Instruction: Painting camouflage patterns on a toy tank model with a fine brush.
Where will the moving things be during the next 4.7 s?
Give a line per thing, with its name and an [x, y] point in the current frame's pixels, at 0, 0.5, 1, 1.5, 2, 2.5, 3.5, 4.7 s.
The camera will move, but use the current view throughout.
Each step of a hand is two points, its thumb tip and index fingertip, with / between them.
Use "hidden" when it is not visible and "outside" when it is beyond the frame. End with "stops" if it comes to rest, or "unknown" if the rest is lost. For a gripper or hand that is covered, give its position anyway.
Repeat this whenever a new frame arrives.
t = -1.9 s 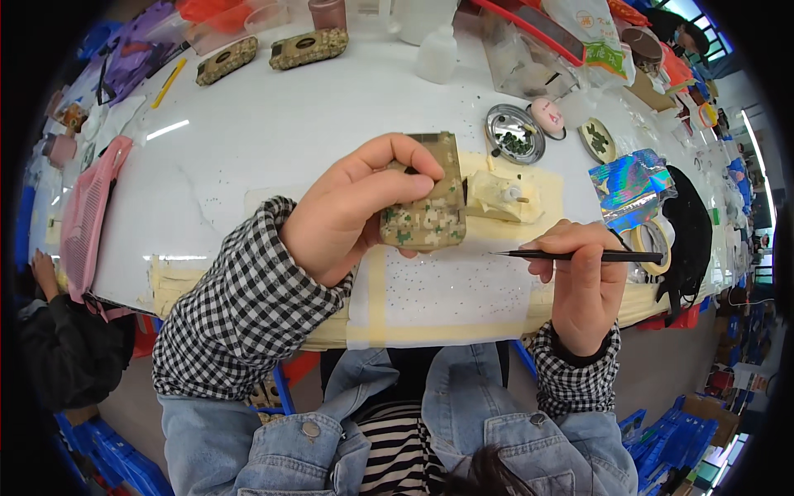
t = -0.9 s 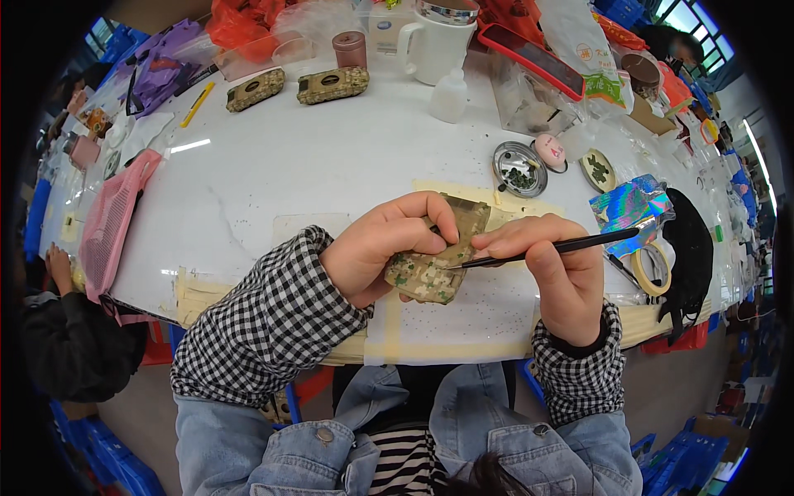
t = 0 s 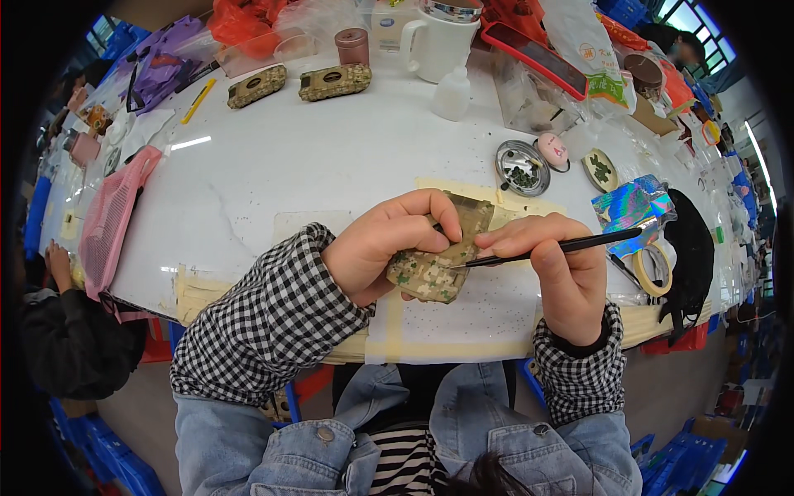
camouflage toy tank hull: [439, 248] [440, 248] [440, 247] [440, 247] [414, 186] [388, 171] [383, 151] [383, 151]
camouflage toy tank hull: [335, 82] [335, 82] [335, 82] [335, 82] [335, 82] [335, 82] [330, 85] [413, 92]
black tweezers: [551, 248] [551, 249] [551, 250] [560, 246] [615, 216] [616, 209] [626, 203] [586, 189]
right hand: [533, 249]/[503, 246] [532, 249]/[502, 247] [531, 249]/[501, 248] [572, 236]/[525, 238] [649, 219]/[599, 191] [642, 205]/[597, 182] [639, 194]/[602, 166] [557, 184]/[558, 175]

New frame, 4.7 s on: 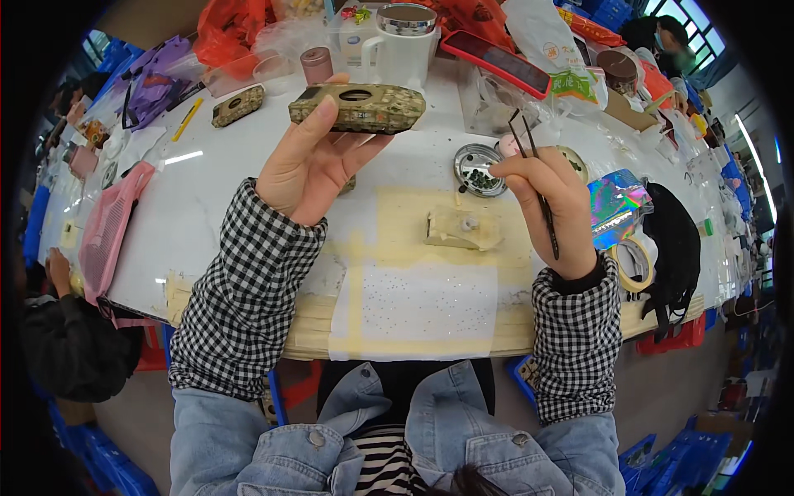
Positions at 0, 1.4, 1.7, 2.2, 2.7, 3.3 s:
camouflage toy tank hull: [357, 108] [418, 180] [428, 193] [423, 194] [425, 195] [413, 184]
black tweezers: [537, 184] [581, 207] [544, 217] [535, 221] [538, 220] [571, 209]
thin needle applicator with tan handle: hidden [538, 198] [502, 210] [493, 213] [494, 212] [525, 191]
left hand: [322, 99]/[354, 85] [404, 179]/[417, 148] [414, 191]/[426, 163] [416, 192]/[426, 162] [416, 193]/[427, 163] [397, 179]/[417, 154]
right hand: [507, 181]/[507, 172] [546, 207]/[544, 188] [500, 222]/[499, 203] [490, 225]/[493, 206] [494, 222]/[495, 206] [534, 194]/[533, 186]

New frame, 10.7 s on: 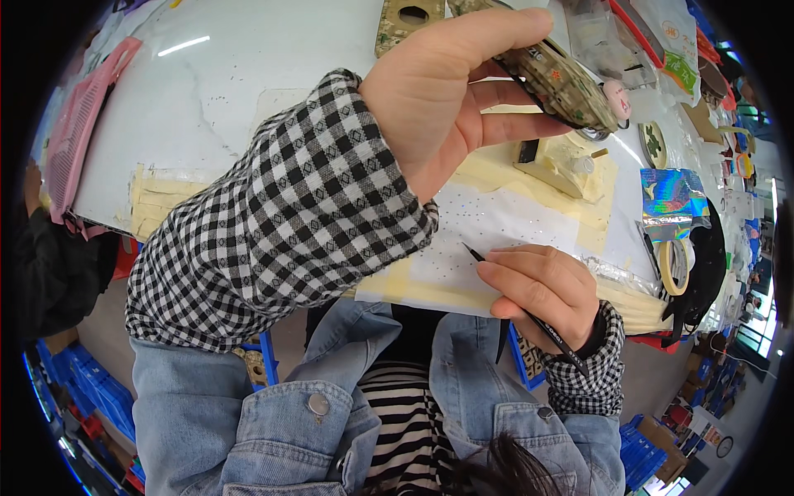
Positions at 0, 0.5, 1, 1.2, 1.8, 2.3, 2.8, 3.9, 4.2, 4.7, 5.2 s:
camouflage toy tank hull: hidden hidden [530, 55] [512, 82] [533, 186] [529, 184] [528, 194] [520, 207] [520, 207] [539, 158] [540, 143]
black tweezers: [528, 311] [538, 305] [595, 297] [669, 304] [610, 285] [602, 279] [663, 202] [658, 202] [657, 202] [677, 241] [661, 246]
right hand: [484, 312]/[490, 268] [491, 307]/[497, 265] [569, 307]/[563, 257] [628, 321]/[639, 246] [557, 293]/[587, 234] [552, 285]/[582, 225] [677, 193]/[618, 181] unknown

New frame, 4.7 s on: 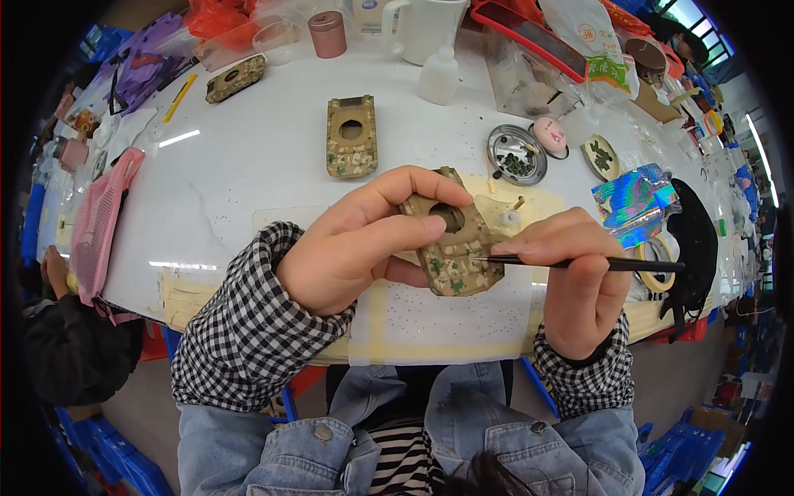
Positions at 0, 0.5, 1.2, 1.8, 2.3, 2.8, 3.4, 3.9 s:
black tweezers: [581, 263] [564, 273] [558, 272] [559, 272] [558, 271] [560, 270] [556, 275] [552, 278]
left hand: [441, 221]/[459, 202] [430, 238]/[456, 188] [428, 239]/[455, 187] [427, 240]/[455, 187] [428, 240]/[454, 188] [428, 243]/[456, 189] [431, 238]/[456, 189] [439, 241]/[454, 193]
right hand: [584, 259]/[524, 249] [534, 273]/[497, 250] [531, 275]/[497, 250] [531, 272]/[495, 250] [533, 273]/[497, 250] [537, 274]/[497, 251] [527, 280]/[493, 253] [520, 284]/[489, 254]

